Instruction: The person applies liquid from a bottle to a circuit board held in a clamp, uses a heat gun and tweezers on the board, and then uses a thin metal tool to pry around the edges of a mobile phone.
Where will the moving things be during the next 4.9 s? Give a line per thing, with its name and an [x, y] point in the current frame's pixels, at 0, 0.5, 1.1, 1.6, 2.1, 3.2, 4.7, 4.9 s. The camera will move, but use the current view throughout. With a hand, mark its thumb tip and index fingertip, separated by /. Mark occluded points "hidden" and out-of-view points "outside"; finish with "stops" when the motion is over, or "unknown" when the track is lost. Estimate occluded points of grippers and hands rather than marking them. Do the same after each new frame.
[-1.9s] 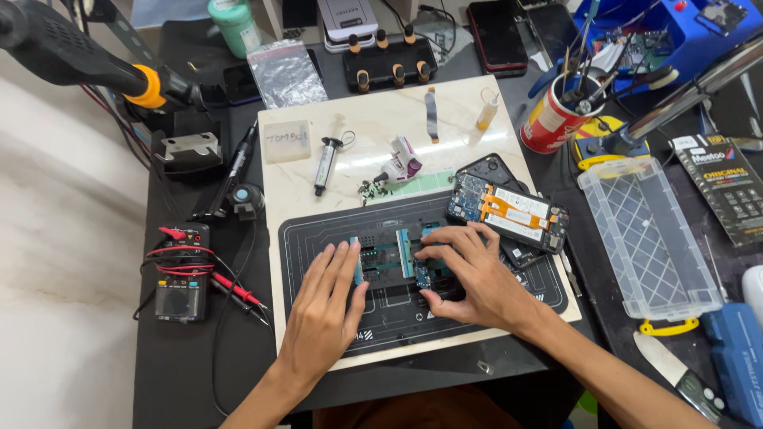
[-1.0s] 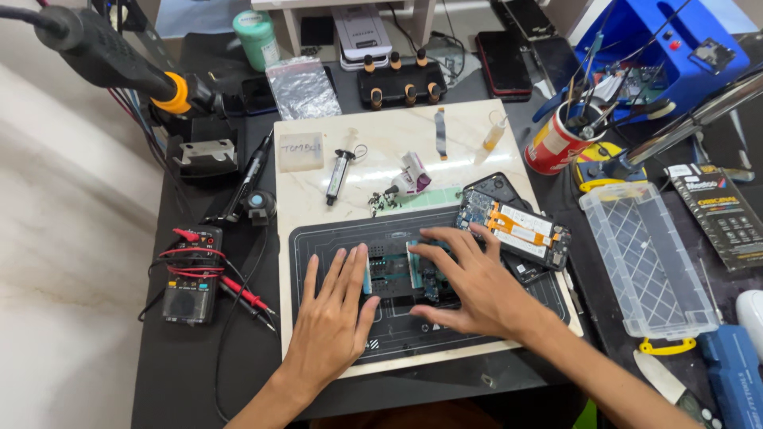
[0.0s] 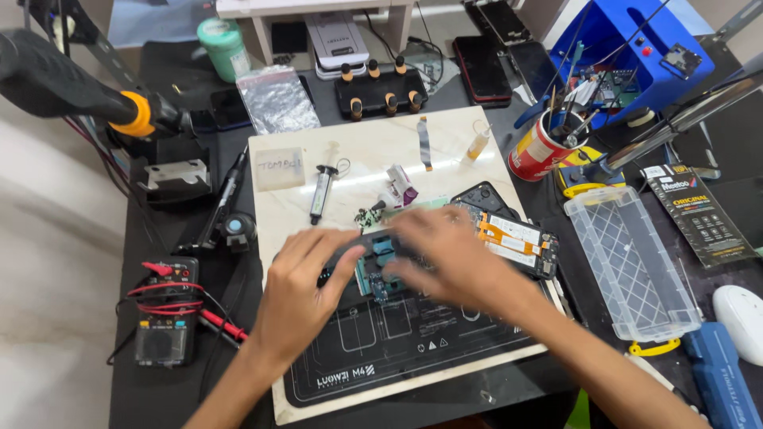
small blue circuit board: [378, 288] [381, 293] [381, 293] [378, 291] [380, 297] [385, 306] [382, 293] [382, 294]
left hand: [357, 254]/[353, 238] [358, 252]/[349, 236] [360, 260]/[353, 244] [347, 311]/[313, 264] [342, 317]/[310, 272] [340, 315]/[316, 276] [334, 310]/[311, 276] [335, 309]/[307, 272]
right hand: [394, 275]/[389, 228] [484, 180]/[483, 149] [474, 151]/[497, 122] [385, 320]/[377, 268] [386, 320]/[378, 280] [390, 327]/[381, 287] [386, 318]/[377, 277] [386, 318]/[376, 276]

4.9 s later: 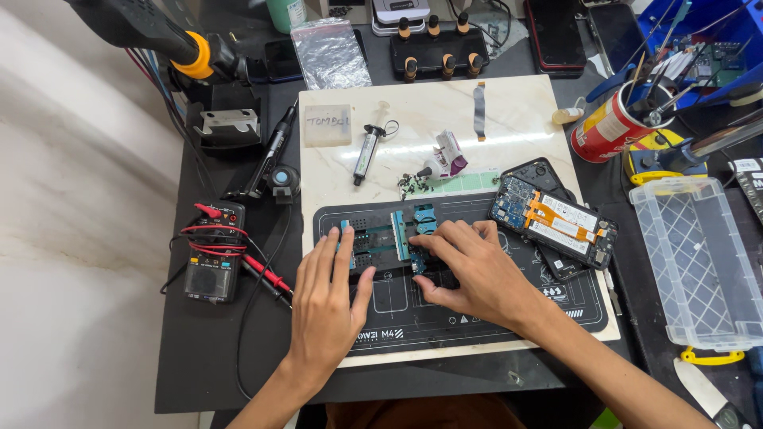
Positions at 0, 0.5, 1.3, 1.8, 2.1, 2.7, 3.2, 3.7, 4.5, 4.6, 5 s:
black and teal PCB clamp: [393, 240] [394, 239] [423, 253] [433, 291] [423, 293] [422, 287] [438, 272] stops
small blue circuit board: [418, 261] [419, 259] [425, 270] [458, 263] [448, 263] [413, 253] stops
small bottle of yellow liquid: [566, 116] [566, 116] [566, 116] [583, 116] [571, 106] [477, 229] [458, 229] [448, 236] stops
left hand: [369, 271]/[346, 231] [365, 265]/[342, 230] [407, 286]/[434, 203] [436, 359]/[461, 213] [408, 365]/[443, 244] [430, 315]/[386, 219] [438, 311]/[400, 237] [419, 306]/[402, 206] [418, 295]/[401, 209] stops
right hand: [419, 286]/[413, 243] [421, 284]/[414, 241] [515, 238]/[512, 206] [556, 133]/[575, 109] [542, 127]/[559, 115] [482, 238]/[473, 218] [459, 234]/[462, 226] [444, 240]/[449, 231] [445, 242]/[451, 234] [446, 240]/[452, 233] [447, 237]/[450, 226]

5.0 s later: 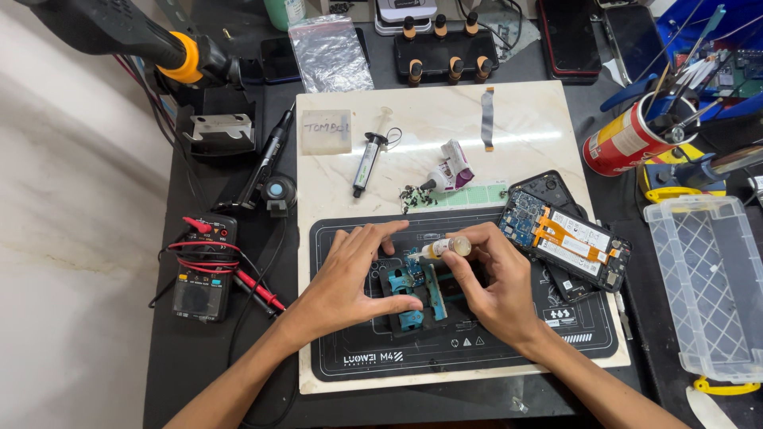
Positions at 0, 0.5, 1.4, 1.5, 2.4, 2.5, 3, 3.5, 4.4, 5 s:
black and teal PCB clamp: [434, 292] [434, 291] [446, 289] [448, 288] [445, 284] [447, 285] [447, 283] [439, 289] stops
small blue circuit board: [412, 267] [413, 266] [418, 265] [420, 261] [417, 253] [418, 253] [420, 253] [413, 264] stops
small bottle of yellow liquid: [448, 247] [448, 245] [534, 140] [530, 135] [525, 147] stops
metal tweezers: hidden hidden hidden hidden hidden hidden [684, 84] outside [451, 237] [477, 232]
black and orange heat gun: [134, 35] [134, 35] [134, 35] [134, 35] [134, 35] [134, 35] [134, 35] [134, 35] [66, 41] [307, 155]
left hand: [419, 313]/[403, 223] [419, 313]/[403, 224] [413, 290]/[403, 224] [412, 282]/[405, 222] [411, 271]/[414, 231] [412, 269]/[414, 231] [414, 269]/[416, 231] [388, 249]/[389, 225] outside [336, 157]/[341, 136]
right hand: [448, 256]/[451, 244] [448, 254]/[452, 246] [542, 150]/[548, 123] [538, 149]/[544, 128] [725, 61]/[735, 68] [740, 54]/[751, 49] [709, 72]/[692, 79] outside [464, 250]/[436, 227] [491, 225]/[471, 223]

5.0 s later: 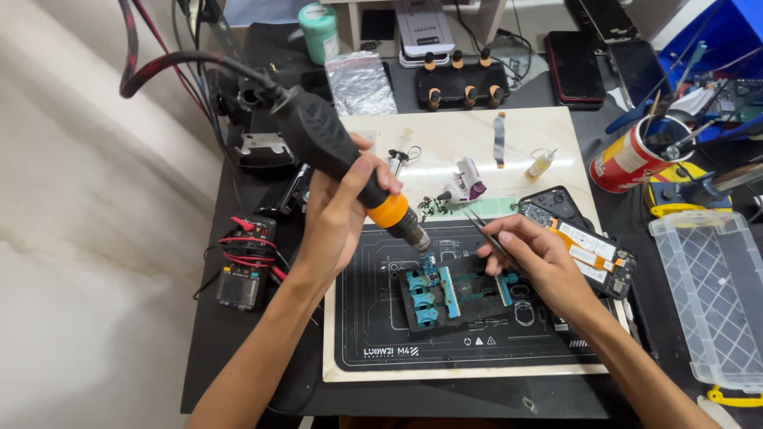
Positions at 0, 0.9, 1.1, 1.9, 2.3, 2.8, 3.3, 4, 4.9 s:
black and teal PCB clamp: [455, 294] [455, 294] [455, 294] [455, 294] [455, 294] [456, 291] [456, 268] [455, 262] [428, 255]
small blue circuit board: [430, 269] [430, 269] [430, 269] [430, 269] [430, 269] [431, 270] [438, 239] [435, 233] [407, 230]
metal tweezers: [492, 241] [515, 242] [512, 239] [509, 239] [511, 242] [498, 228] [514, 253] [537, 294] [537, 294]
black and orange heat gun: [340, 158] [179, 78] [126, 28] [201, 52] [217, 65] stops
left hand: [364, 162]/[369, 144] [229, 75]/[212, 62] [161, 17]/outside [243, 60]/[217, 41] [370, 187]/[331, 139] [438, 338]/[429, 253] [426, 298]/[429, 220] [425, 294]/[426, 219] [393, 288]/[417, 204]
right hand: [506, 235]/[487, 232] [497, 252]/[483, 236] [496, 250]/[481, 233] [496, 246]/[480, 236] [498, 246]/[482, 238] [514, 265]/[488, 232] [530, 274]/[526, 243] [500, 302]/[510, 274] [552, 276]/[560, 240]

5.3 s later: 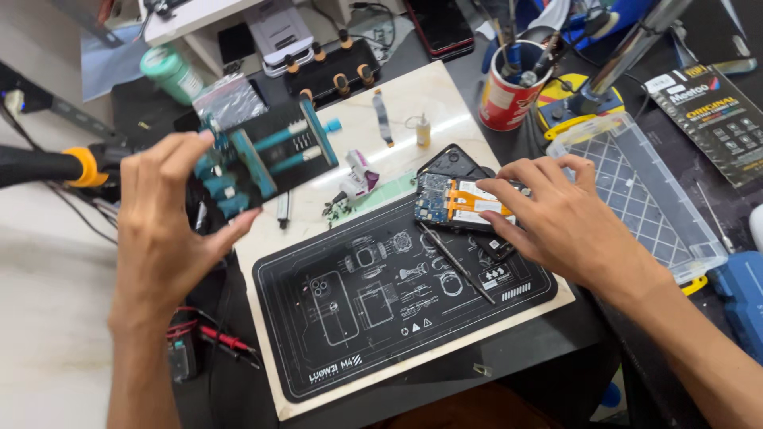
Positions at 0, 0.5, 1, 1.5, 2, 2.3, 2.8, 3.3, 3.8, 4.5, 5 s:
black and teal PCB clamp: [262, 158] [356, 108] [357, 119] [348, 126] stops
small blue circuit board: [216, 135] [331, 92] [335, 102] [327, 111] stops
metal tweezers: [458, 263] [458, 263] [458, 263] [458, 263] [430, 245] [438, 248] [508, 193] [503, 202] stops
opened phone with orange flex cable: [472, 203] [472, 199] [468, 200] [463, 197] [370, 259] [353, 268] [378, 296] [387, 301] [394, 303] [398, 309] [401, 313]
left hand: [249, 218]/[201, 144] [345, 150]/[322, 98] [351, 162]/[327, 102] [338, 188]/[339, 188] [360, 241]/[376, 215] [351, 240]/[374, 213] [387, 286]/[400, 248] [395, 287]/[411, 257] [403, 291]/[415, 276] [410, 300]/[415, 288] [412, 303]/[417, 298]
right hand: [490, 221]/[485, 185] [499, 212]/[495, 177] [483, 238]/[492, 167] [469, 240]/[486, 167] [427, 282]/[436, 250] [450, 273]/[449, 244] [515, 211]/[520, 187] [420, 276]/[413, 264] [411, 283]/[411, 268] [408, 290]/[407, 275] [405, 296]/[406, 282]

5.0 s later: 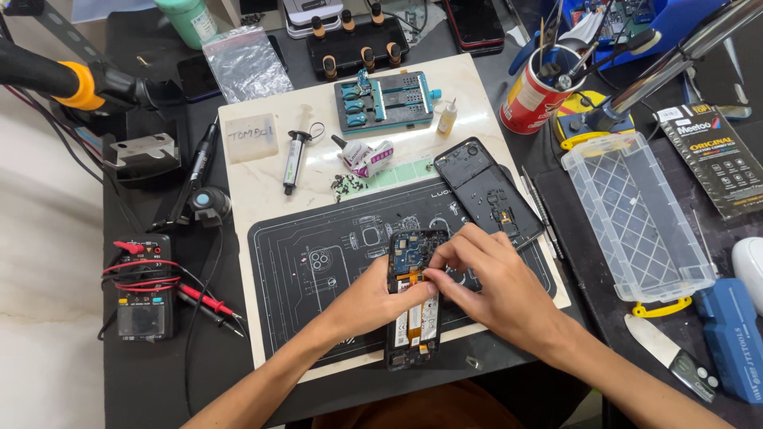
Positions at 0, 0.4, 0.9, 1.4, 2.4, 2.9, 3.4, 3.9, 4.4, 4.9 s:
opened phone with orange flex cable: [415, 298] [417, 302] [416, 305] [419, 305] [422, 312] [423, 315] [422, 312] [417, 301] stops
left hand: [433, 289]/[436, 285] [437, 296]/[441, 287] [440, 299]/[439, 292] [441, 299]/[448, 284] [446, 309]/[451, 297] [450, 313]/[447, 310] [448, 307]/[451, 302] [441, 291]/[455, 259] [436, 288]/[453, 255] [433, 288]/[450, 254]
right hand: [431, 280]/[434, 267] [424, 284]/[426, 269] [424, 288]/[427, 274] [451, 256]/[455, 237] [459, 275]/[460, 257] [468, 277]/[470, 263] [463, 274]/[466, 259] [540, 201]/[541, 188] [507, 216]/[528, 212] [544, 182]/[570, 191]

